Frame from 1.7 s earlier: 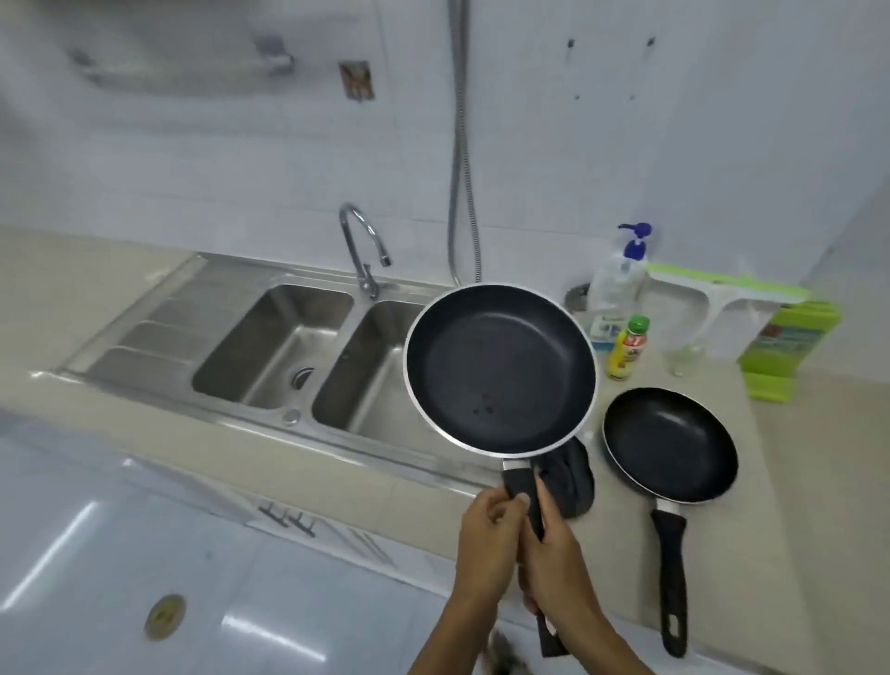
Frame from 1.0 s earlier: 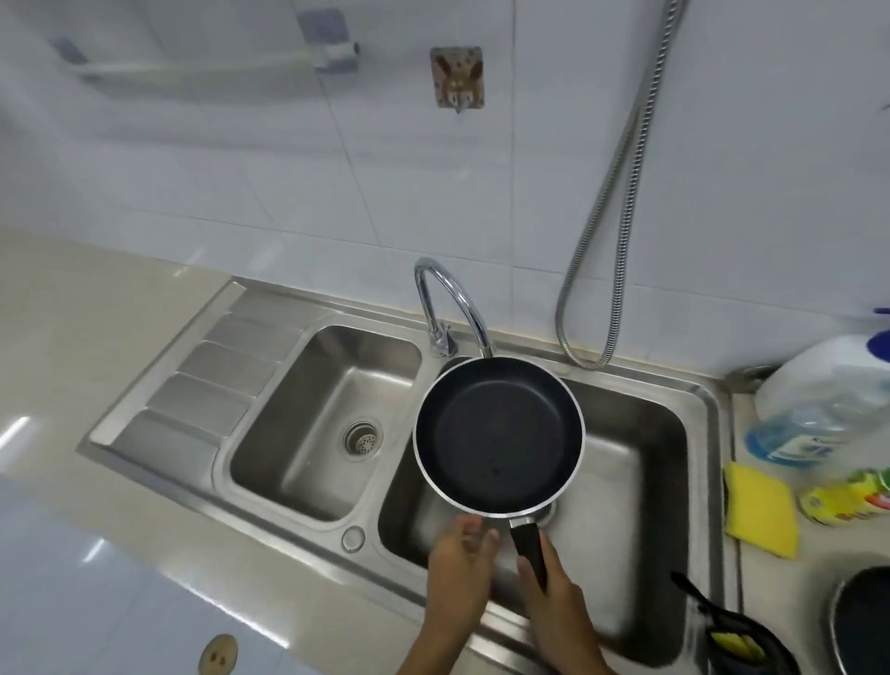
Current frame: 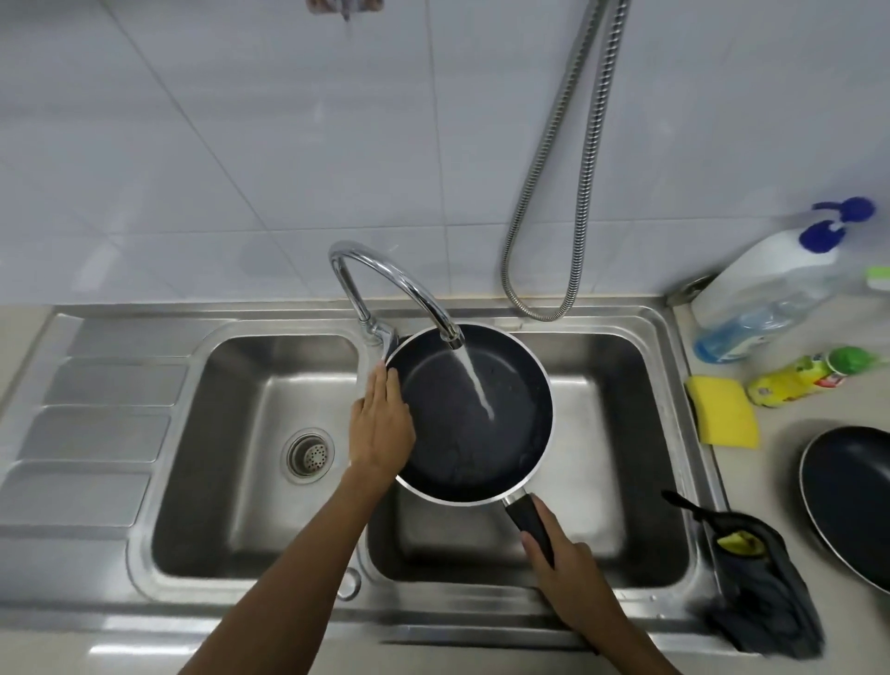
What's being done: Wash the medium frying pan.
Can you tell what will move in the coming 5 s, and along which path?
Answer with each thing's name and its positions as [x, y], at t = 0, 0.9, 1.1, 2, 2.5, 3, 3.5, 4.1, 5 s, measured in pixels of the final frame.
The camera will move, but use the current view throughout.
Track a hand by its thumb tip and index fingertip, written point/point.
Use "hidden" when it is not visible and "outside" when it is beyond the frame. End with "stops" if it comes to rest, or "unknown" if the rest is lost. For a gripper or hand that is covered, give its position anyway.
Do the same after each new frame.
yellow and green sponge: [723, 412] [723, 412] [723, 412] [723, 412] [723, 412] [723, 412] [723, 412] [712, 411] [439, 417]
chrome faucet lever: [387, 348] [386, 348] [386, 348] [387, 343] [377, 318] stops
left hand: [403, 409]/[389, 373] [407, 405]/[396, 385] [406, 404]/[396, 385] [372, 395]/[382, 351] [379, 311]/[363, 311] [513, 514]/[507, 544] [539, 500]/[553, 522] [543, 504]/[550, 531] [539, 504]/[549, 523]
right hand: [522, 534]/[528, 491] [522, 535]/[529, 493] [522, 534]/[530, 492] [522, 534]/[531, 494] [523, 538]/[530, 495] [535, 530]/[529, 502] [551, 531]/[559, 515] [705, 450]/[721, 435] [455, 441]/[431, 420]

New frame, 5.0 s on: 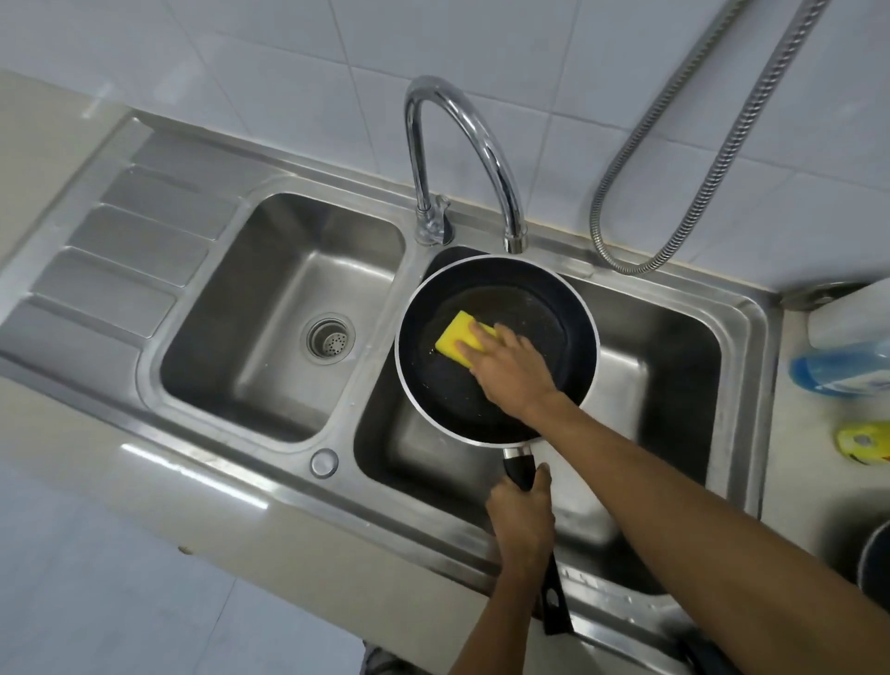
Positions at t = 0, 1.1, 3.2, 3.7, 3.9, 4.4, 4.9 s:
yellow and green sponge: [467, 342] [516, 323] [443, 320] [515, 385] [441, 397] [600, 408] [632, 426]
right hand: [476, 371]/[458, 342] [531, 361]/[511, 321] [464, 340]/[445, 321] [521, 417]/[515, 390] [442, 407]/[450, 414] [619, 387]/[581, 365] [642, 397]/[615, 420]

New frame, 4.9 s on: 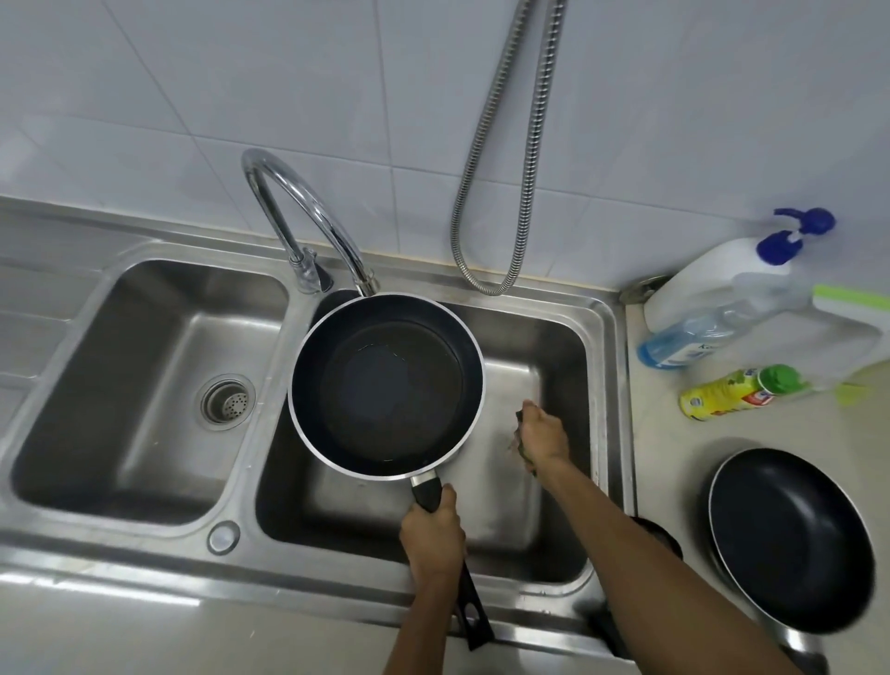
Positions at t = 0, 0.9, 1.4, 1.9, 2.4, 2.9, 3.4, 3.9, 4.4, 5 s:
medium purple frying pan with black interior: [387, 385] [386, 385] [387, 385] [386, 386] [387, 385] [387, 388] [403, 396] [430, 422] [457, 403] [439, 379]
yellow and green sponge: [524, 429] [603, 389] [631, 396] [635, 390] [643, 411] stops
chrome faucet lever: [310, 266] [310, 266] [310, 266] [310, 266] [310, 266] [310, 266] [310, 266] [310, 266] [310, 263] [309, 299]
left hand: [451, 492]/[452, 516] [452, 490]/[451, 513] [451, 491]/[446, 515] [452, 494]/[445, 515] [447, 479]/[456, 509] [440, 472]/[456, 504] [476, 487]/[515, 522] [499, 522]/[504, 575] [336, 301]/[314, 260] [306, 353]/[302, 324]
right hand: [527, 401]/[511, 426] [582, 383]/[598, 370] [613, 397]/[634, 376] [611, 395]/[635, 373] [462, 500]/[455, 485] [445, 500]/[432, 508] [466, 543]/[470, 511] [501, 545]/[495, 516] [493, 549]/[499, 514] [483, 516]/[481, 489]

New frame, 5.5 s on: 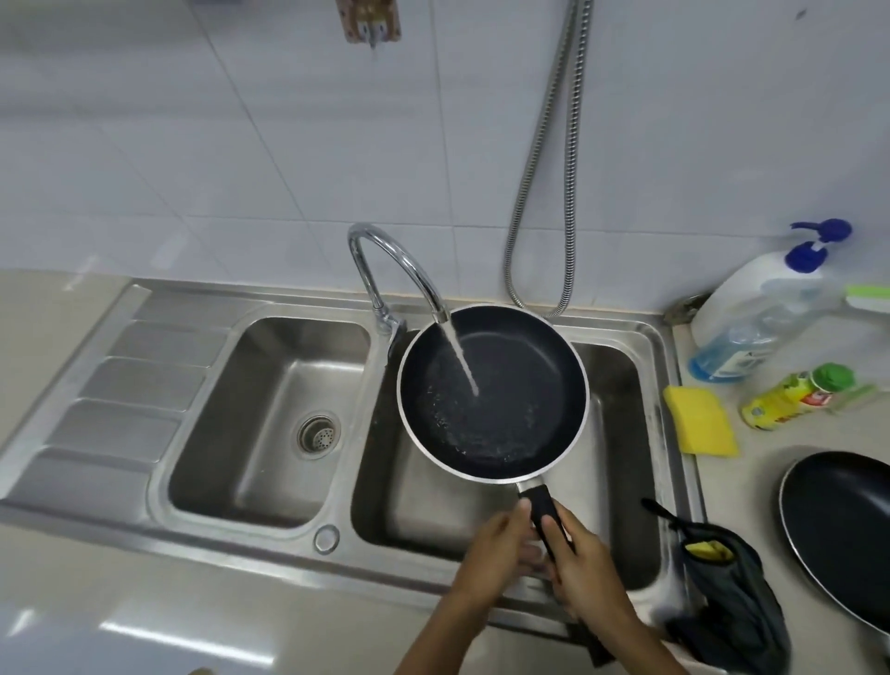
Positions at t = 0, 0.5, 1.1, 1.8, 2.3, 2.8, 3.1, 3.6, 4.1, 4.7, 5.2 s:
medium purple frying pan with black interior: [492, 394] [461, 395] [466, 404] [497, 397] [497, 418] [511, 421] [513, 397] [513, 359] [530, 357] [529, 381] [498, 395]
chrome faucet lever: [394, 338] [394, 338] [394, 338] [394, 338] [394, 338] [394, 338] [394, 338] [394, 338] [393, 311] stops
left hand: [528, 503]/[546, 531] [539, 489]/[560, 514] [547, 490]/[569, 517] [555, 489]/[572, 498] [550, 509]/[574, 517] [502, 514]/[495, 544] [387, 397]/[390, 404] [374, 361]/[373, 363] [390, 294]/[392, 292] [602, 507]/[613, 544] [573, 525]/[570, 538]
right hand: [541, 512]/[533, 492] [529, 519]/[513, 499] [537, 516]/[522, 489] [541, 533]/[547, 476] [540, 566]/[545, 496] [569, 579]/[565, 494] [594, 556]/[591, 472] [628, 536]/[628, 454] [615, 527]/[635, 454] [582, 546]/[576, 539] [573, 559]/[572, 569]

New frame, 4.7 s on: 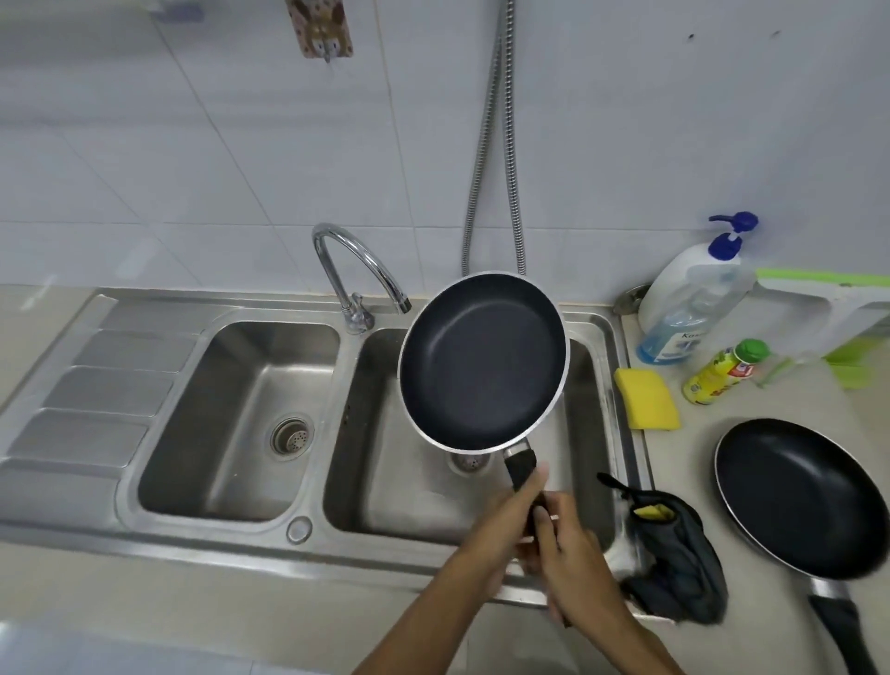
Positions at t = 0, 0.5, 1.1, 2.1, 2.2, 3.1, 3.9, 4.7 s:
medium purple frying pan with black interior: [484, 363] [455, 377] [427, 421] [497, 443] [524, 452] [512, 341] [503, 328] [516, 300]
dark gray and yellow cloth: [676, 558] [676, 558] [640, 554] [510, 515] [460, 451] [599, 391] [585, 351] [470, 338]
left hand: [551, 472]/[564, 507] [527, 492]/[526, 505] [455, 562]/[428, 591] [434, 646]/[411, 654] [440, 654]/[423, 659] [447, 540]/[419, 551] [465, 500]/[447, 519] [493, 500]/[483, 519]
right hand: [536, 511]/[531, 505] [526, 521]/[526, 530] [664, 544]/[658, 514] [468, 573]/[457, 518] [416, 498]/[414, 445] [551, 443]/[536, 396] [607, 380]/[598, 335] [471, 338]/[465, 269]

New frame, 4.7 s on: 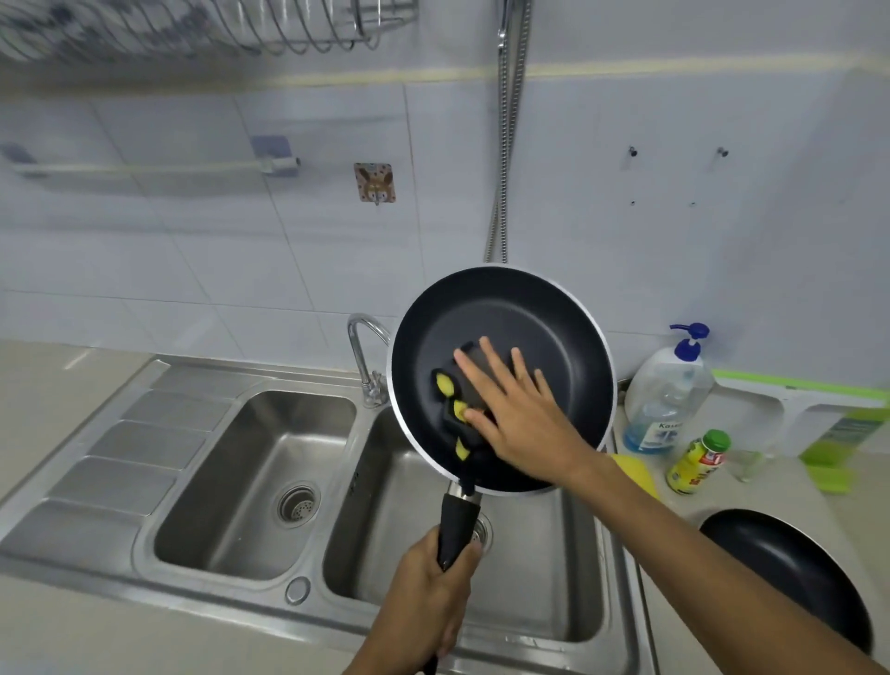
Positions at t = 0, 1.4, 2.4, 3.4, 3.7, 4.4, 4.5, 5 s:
medium purple frying pan with black interior: [501, 379] [549, 411] [539, 479] [501, 454] [494, 464] [468, 496] [469, 501] [754, 596]
dark gray and yellow cloth: [464, 406] [533, 453] [540, 375] [647, 582] outside outside stops
left hand: [476, 546]/[466, 561] [486, 547]/[471, 521] [462, 624]/[445, 574] [466, 593]/[455, 596] [471, 608]/[470, 616] [520, 653]/outside [525, 662]/outside outside
right hand: [465, 405]/[463, 353] [534, 424]/[521, 406] [538, 355]/[538, 372] [649, 591]/[637, 551] outside/[647, 666] [515, 647]/[536, 611] [515, 658]/[533, 616] outside

